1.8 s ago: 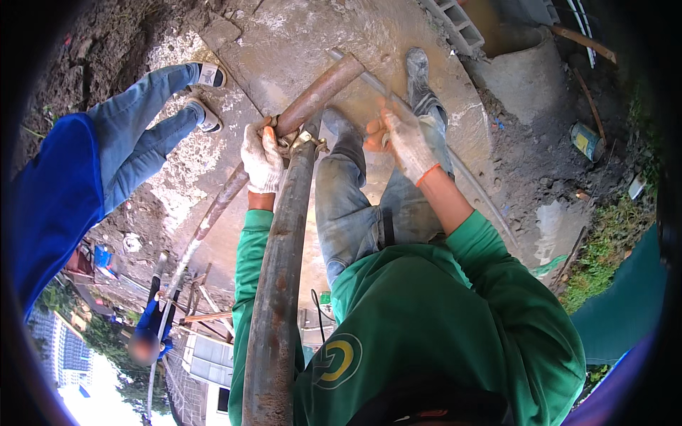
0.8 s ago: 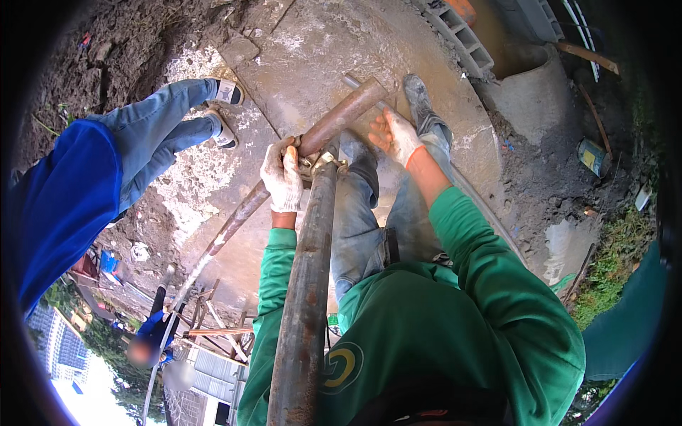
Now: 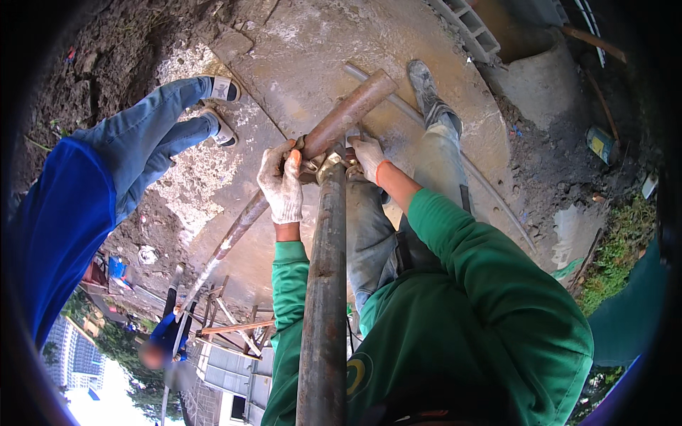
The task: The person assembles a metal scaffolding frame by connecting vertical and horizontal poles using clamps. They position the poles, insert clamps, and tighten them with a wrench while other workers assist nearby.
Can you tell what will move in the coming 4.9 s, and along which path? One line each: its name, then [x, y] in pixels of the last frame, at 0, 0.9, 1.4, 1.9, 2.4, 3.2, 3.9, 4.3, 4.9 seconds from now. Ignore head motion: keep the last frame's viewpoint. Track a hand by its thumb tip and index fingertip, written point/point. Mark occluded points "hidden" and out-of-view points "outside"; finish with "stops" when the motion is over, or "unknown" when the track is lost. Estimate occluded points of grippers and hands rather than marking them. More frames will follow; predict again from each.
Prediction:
metal wrench: [359, 135] [335, 154] [336, 162] [336, 167] [375, 126] [375, 161] [372, 155] [369, 163] [342, 204]
left hand: [298, 150]/[293, 143] [282, 141]/[282, 137] [286, 145]/[286, 141] [290, 147]/[289, 142] [285, 146]/[285, 141] [283, 145]/[283, 143] [286, 145]/[284, 142] stops
right hand: [353, 137]/[347, 140] [336, 134]/[330, 149] [321, 130]/[324, 136] [327, 124]/[319, 127] [382, 142]/[382, 145] [396, 158]/[402, 149] [391, 152]/[398, 138] [396, 164]/[404, 159] [324, 238]/[321, 241]

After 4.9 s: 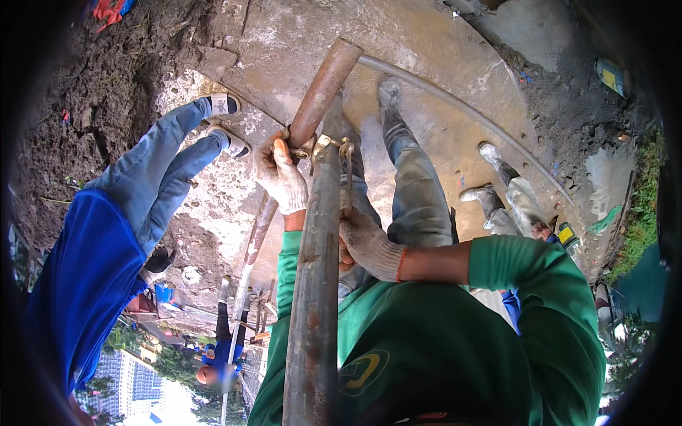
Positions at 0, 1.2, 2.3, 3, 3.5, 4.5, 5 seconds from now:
metal wrench: [348, 186] [357, 160] [359, 88] [365, 111] [361, 114] [379, 153] [347, 152]
left hand: [278, 139]/[278, 135] [278, 140]/[278, 135] [280, 140]/[280, 137] [283, 137]/[284, 134] [285, 139]/[285, 134] [318, 149]/[298, 122] [308, 146]/[289, 125]
right hand: [337, 225]/[334, 228] [366, 154]/[356, 163] [351, 96]/[348, 104] [348, 118]/[344, 135] [346, 114]/[344, 132] [387, 161]/[376, 154] [350, 153]/[349, 137]

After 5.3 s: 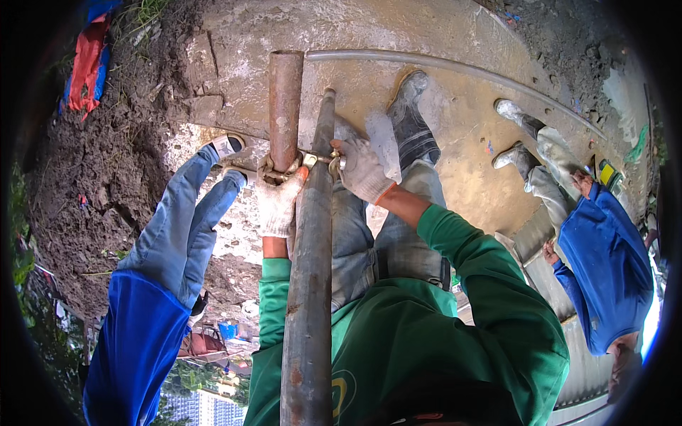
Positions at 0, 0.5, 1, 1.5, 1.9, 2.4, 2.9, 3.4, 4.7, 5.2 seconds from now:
rusty brown scaffold pole: [283, 138] [288, 139] [288, 140] [289, 138] [287, 137] [293, 137] [301, 130] [294, 137] [278, 148] [249, 142]
brass-coloured scaffold clamp: [305, 161] [309, 162] [310, 161] [310, 162] [307, 161] [315, 161] [321, 158] [316, 159] [302, 174] [274, 170]
metal wrench: [340, 162] [347, 202] [354, 130] [347, 163] [340, 200] [349, 199] [333, 178] [344, 173] [344, 150] [325, 147]
left hand: [304, 168]/[279, 150] [307, 168]/[280, 151] [310, 169]/[283, 153] [309, 169]/[283, 152] [307, 171]/[279, 150] [313, 168]/[286, 151] [318, 166]/[287, 151] [312, 168]/[284, 154] [299, 184]/[266, 161] [283, 186]/[257, 155]
right hand: [344, 157]/[335, 137] [338, 249]/[344, 207] [359, 70]/[358, 75] [339, 155]/[335, 160] [327, 237]/[325, 227] [352, 267]/[341, 249] [342, 194]/[342, 185] [404, 170]/[367, 147] [335, 139]/[341, 124] [322, 125]/[334, 122]

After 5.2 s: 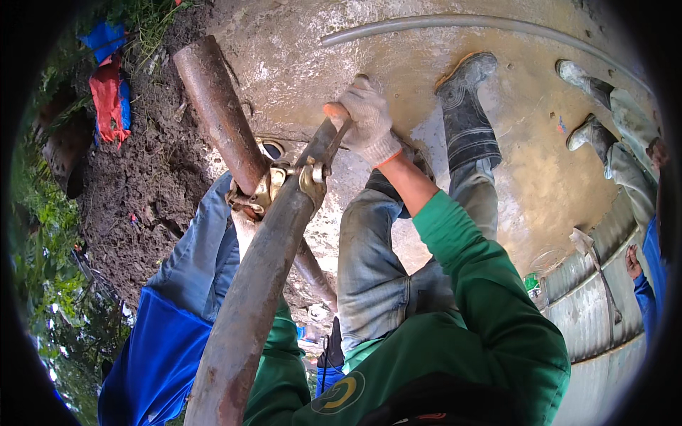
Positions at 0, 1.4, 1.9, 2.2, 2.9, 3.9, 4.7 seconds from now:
rusty brown scaffold pole: [240, 154] [205, 213] [138, 234] [66, 346] [173, 417] [180, 388] [181, 394]
brass-coloured scaffold clamp: [277, 183] [297, 165] [312, 167] [320, 158] [339, 137] [319, 120] [311, 135]
metal wrench: [335, 146] [344, 207] [421, 96] [191, 96] [251, 180] [293, 164] [248, 174]
left hand: [284, 203]/[259, 167] [295, 185]/[279, 150] [299, 204]/[275, 153] [305, 194]/[276, 154] [304, 184]/[276, 185] [258, 165]/[260, 207] [264, 170]/[264, 192]
right hand: [325, 117]/[342, 111] [336, 224]/[335, 253] [418, 143]/[425, 183] [210, 85]/[244, 53] [261, 179]/[278, 162] [290, 148]/[301, 134] [230, 166]/[253, 141]

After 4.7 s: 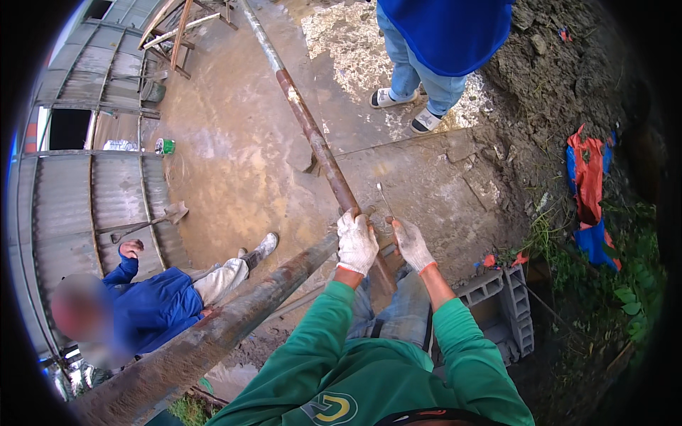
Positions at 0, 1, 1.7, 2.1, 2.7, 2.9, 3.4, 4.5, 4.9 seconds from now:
rusty brown scaffold pole: [332, 173] [357, 190] [361, 282] outside outside outside outside [329, 247] [302, 266]
grey steel scaffold pole: [232, 317] [232, 317] [232, 317] hidden hidden hidden hidden [85, 390] hidden
brass-coloured scaffold clamp: [364, 224] [357, 218] [349, 222] [352, 218] outside outside hidden [351, 258] [346, 253]
metal wrench: [387, 204] [401, 212] [398, 197] hidden hidden hidden hidden [396, 255] [406, 254]
left hand: [369, 228]/[366, 215] [366, 228]/[361, 215] [290, 304]/[262, 278] unknown
right hand: [392, 219]/[388, 224] [393, 225]/[392, 224] [382, 211]/[381, 211] [388, 278]/[390, 271] [398, 265]/[400, 264] [421, 265]/[419, 265] [430, 290]/[433, 285] [388, 261]/[380, 267] [393, 262]/[394, 264]

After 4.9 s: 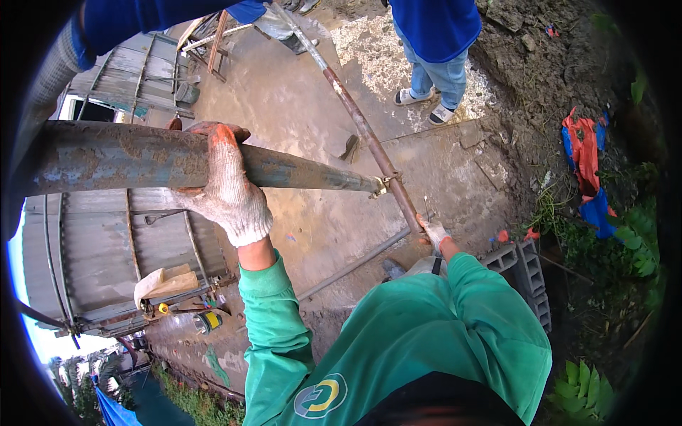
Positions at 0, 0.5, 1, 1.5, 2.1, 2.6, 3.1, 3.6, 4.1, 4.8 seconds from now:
rusty brown scaffold pole: [371, 141] [192, 250] [192, 250] [192, 250] [192, 250] [373, 127] [379, 134] [387, 138] [395, 134] [392, 152]
grey steel scaffold pole: [202, 160] [226, 103] [208, 88] [201, 115] [220, 97] [179, 130] [182, 129] [189, 123] [176, 128] [183, 116]
brass-coloured scaffold clamp: [385, 184] [370, 197] [370, 197] [370, 197] [370, 197] [386, 179] [386, 180] [387, 181] [388, 179] [388, 186]
metal wrench: [428, 211] [445, 198] [450, 255] [450, 236] [448, 220] hidden hidden hidden hidden hidden
left hand: [232, 123]/[201, 118] [253, 101]/[207, 99] [268, 100]/[220, 84] [255, 101]/[209, 92] [244, 91]/[202, 94] [224, 99]/[184, 97] [223, 101]/[184, 96] [216, 94]/[181, 92] [211, 97]/[175, 93] [219, 92]/[183, 91]
right hand: [419, 216]/[419, 222] [437, 205]/[434, 206] [478, 272]/[474, 273] [459, 296]/[454, 299] [438, 229]/[450, 229] [411, 241]/[421, 235] [421, 259]/[430, 249] [425, 271]/[437, 267] [424, 274]/[430, 270] [425, 275]/[435, 264]

